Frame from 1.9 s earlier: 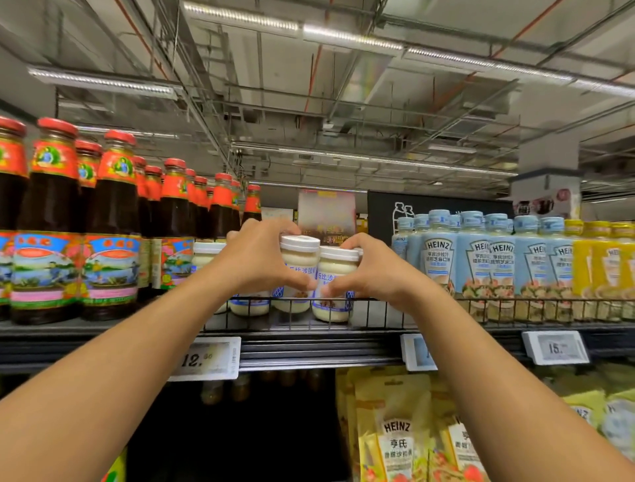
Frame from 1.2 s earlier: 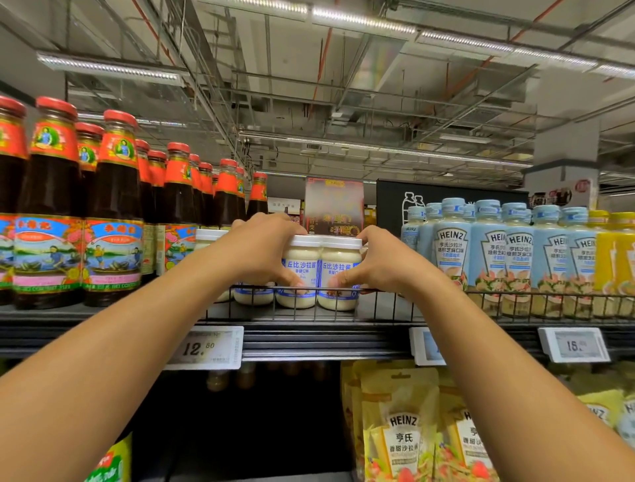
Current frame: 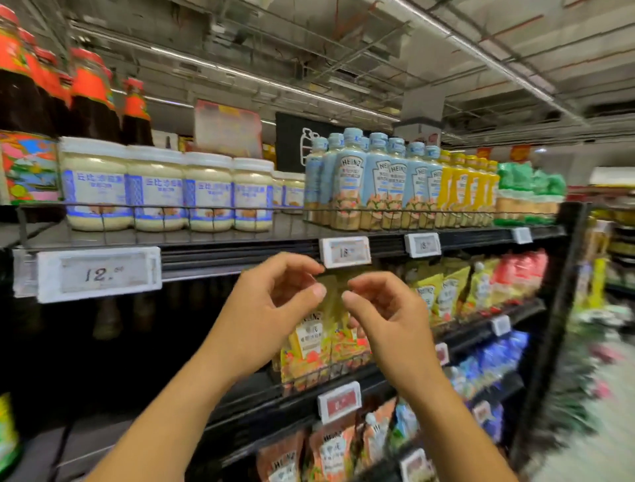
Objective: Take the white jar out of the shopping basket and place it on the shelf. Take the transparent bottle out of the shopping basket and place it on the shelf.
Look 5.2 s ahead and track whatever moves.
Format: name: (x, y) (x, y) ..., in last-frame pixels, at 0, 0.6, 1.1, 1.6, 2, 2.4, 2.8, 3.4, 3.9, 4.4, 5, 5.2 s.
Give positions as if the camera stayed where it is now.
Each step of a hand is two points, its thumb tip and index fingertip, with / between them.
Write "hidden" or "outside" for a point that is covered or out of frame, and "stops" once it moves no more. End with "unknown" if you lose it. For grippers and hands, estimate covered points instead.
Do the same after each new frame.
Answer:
left hand: (326, 292)/(325, 274) (457, 463)/(463, 453) outside outside outside outside outside outside outside outside outside outside
right hand: (341, 293)/(345, 292) outside outside outside outside outside outside outside outside outside outside outside

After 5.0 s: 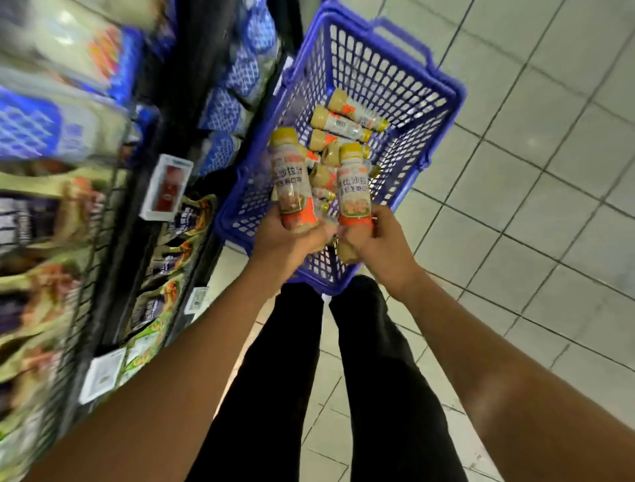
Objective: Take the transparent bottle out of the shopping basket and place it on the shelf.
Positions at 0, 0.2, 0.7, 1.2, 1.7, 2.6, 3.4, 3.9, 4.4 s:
clear dressing bottle with yellow cap: (293, 185) (308, 197) hidden hidden hidden hidden hidden hidden hidden
clear dressing bottle with yellow cap: (353, 199) (383, 197) hidden hidden hidden hidden hidden hidden hidden
left hand: (330, 233)/(315, 215) (344, 256)/(330, 212) unknown
right hand: (339, 229)/(348, 220) (352, 247)/(370, 218) unknown

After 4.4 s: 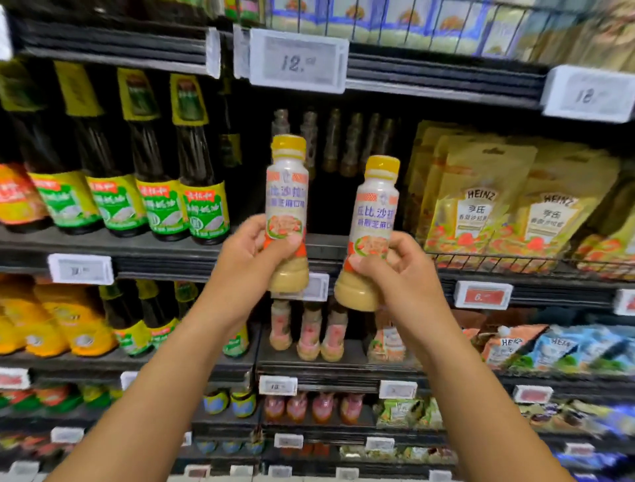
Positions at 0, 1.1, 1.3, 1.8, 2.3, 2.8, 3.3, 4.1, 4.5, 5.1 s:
clear dressing bottle with yellow cap: (287, 214) (295, 187) (296, 185) (293, 168) (297, 159) (297, 158) (287, 156) hidden hidden hidden
clear dressing bottle with yellow cap: (369, 234) (329, 189) (329, 188) (321, 170) (322, 162) (323, 161) (313, 163) hidden hidden hidden
left hand: (297, 239)/(295, 225) (307, 216)/(292, 184) (302, 234)/(286, 199) (304, 205)/(293, 186) (302, 190)/(294, 180) (307, 189)/(294, 166) (308, 192)/(306, 177) outside outside outside
right hand: (349, 263)/(360, 247) (314, 214)/(339, 187) (319, 227)/(339, 219) (313, 203)/(322, 195) (318, 195)/(324, 189) (320, 189)/(331, 184) (346, 207)/(349, 203) outside outside outside

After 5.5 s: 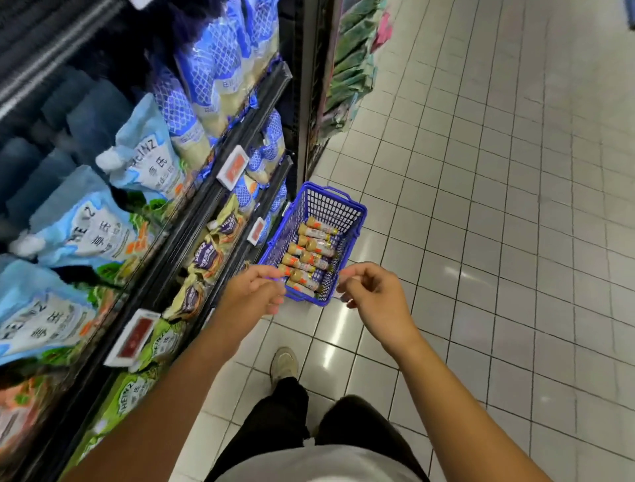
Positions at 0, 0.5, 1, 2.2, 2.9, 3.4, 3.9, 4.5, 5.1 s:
clear dressing bottle with yellow cap: (317, 246) (317, 246) (317, 246) (318, 246) (318, 250) (308, 256) (312, 238) (329, 199) (314, 136)
clear dressing bottle with yellow cap: (314, 259) (314, 259) (314, 259) (314, 259) (314, 263) (316, 263) (322, 247) (344, 207) (351, 139)
left hand: (279, 286)/(282, 277) (320, 215)/(324, 209) (325, 202)/(327, 199) (316, 252)/(316, 242) (317, 254)/(312, 253) (309, 260)/(307, 265) (315, 247)/(313, 249) (334, 215)/(333, 209) (320, 149)/(319, 143)
right hand: (350, 282)/(339, 280) (369, 239)/(363, 232) (360, 218)/(357, 216) (313, 258)/(309, 262) (308, 257)/(304, 264) (311, 258)/(309, 267) (313, 254)/(317, 256) (346, 208)/(340, 214) (348, 142)/(346, 149)

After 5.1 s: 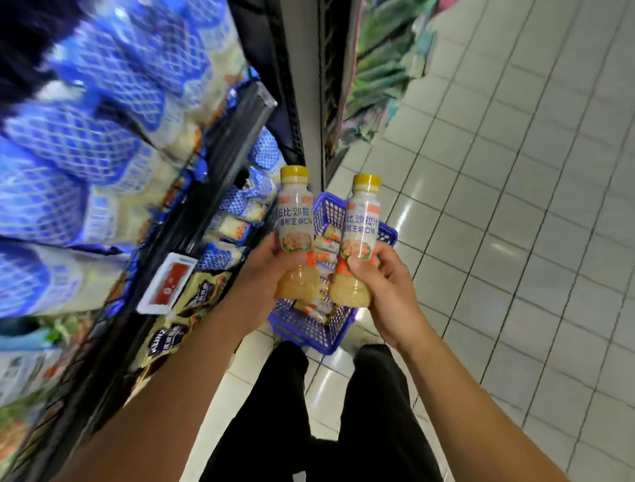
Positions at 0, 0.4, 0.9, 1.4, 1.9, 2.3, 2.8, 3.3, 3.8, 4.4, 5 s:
clear dressing bottle with yellow cap: (296, 234) (251, 273) outside outside outside hidden hidden hidden hidden hidden hidden
clear dressing bottle with yellow cap: (358, 241) (328, 242) outside outside hidden hidden hidden hidden hidden hidden hidden
left hand: (304, 257)/(308, 236) (262, 286)/(265, 266) outside outside outside unknown
right hand: (348, 260)/(351, 250) (327, 277)/(326, 254) outside outside unknown

